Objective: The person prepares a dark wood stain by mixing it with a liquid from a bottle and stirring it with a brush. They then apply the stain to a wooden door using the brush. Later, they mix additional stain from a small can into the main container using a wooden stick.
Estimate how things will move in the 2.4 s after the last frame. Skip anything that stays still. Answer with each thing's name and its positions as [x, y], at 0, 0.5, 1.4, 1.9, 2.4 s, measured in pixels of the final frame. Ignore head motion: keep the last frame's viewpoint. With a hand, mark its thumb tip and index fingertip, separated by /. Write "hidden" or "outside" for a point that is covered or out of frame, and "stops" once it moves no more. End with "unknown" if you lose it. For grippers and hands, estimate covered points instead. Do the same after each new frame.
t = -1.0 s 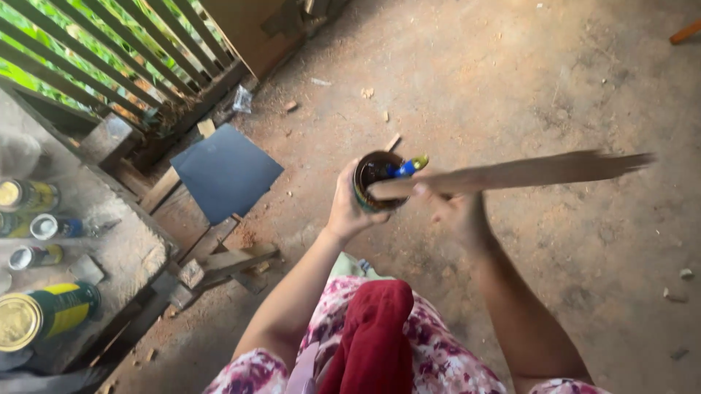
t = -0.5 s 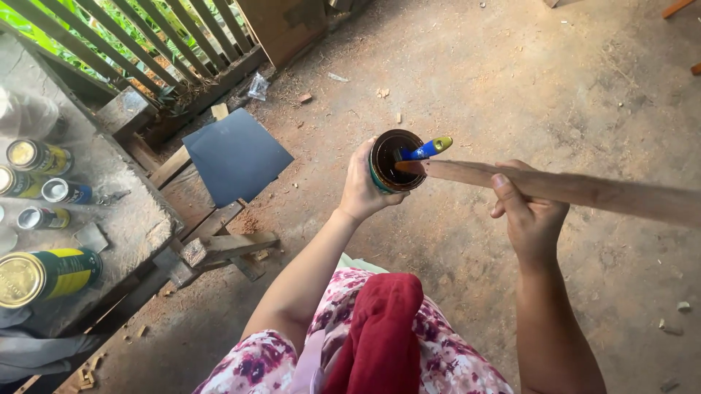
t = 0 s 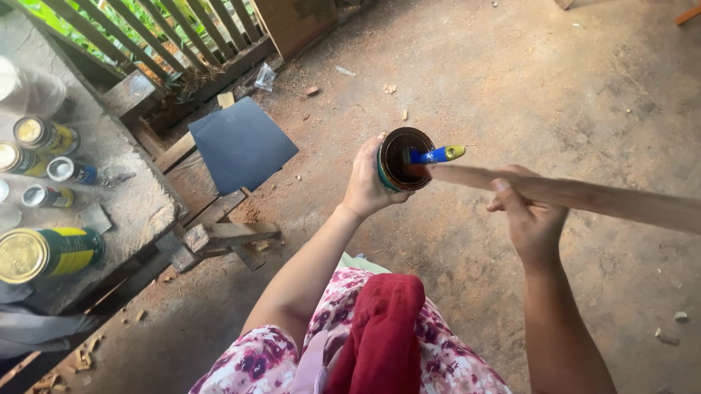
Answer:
open green and yellow stain can: [404, 160] [319, 167] hidden hidden hidden
long wooden stirring stick: [559, 192] [444, 188] [170, 132] [185, 159] [139, 111]
blue and yellow paintbrush: [435, 155] [343, 154] hidden hidden hidden
left hand: [410, 191]/[379, 135] [342, 192]/[285, 154] unknown
right hand: [500, 183]/[494, 177] [448, 182]/[442, 182] [183, 139]/[178, 131] [207, 168]/[188, 164] [211, 177]/[208, 153]

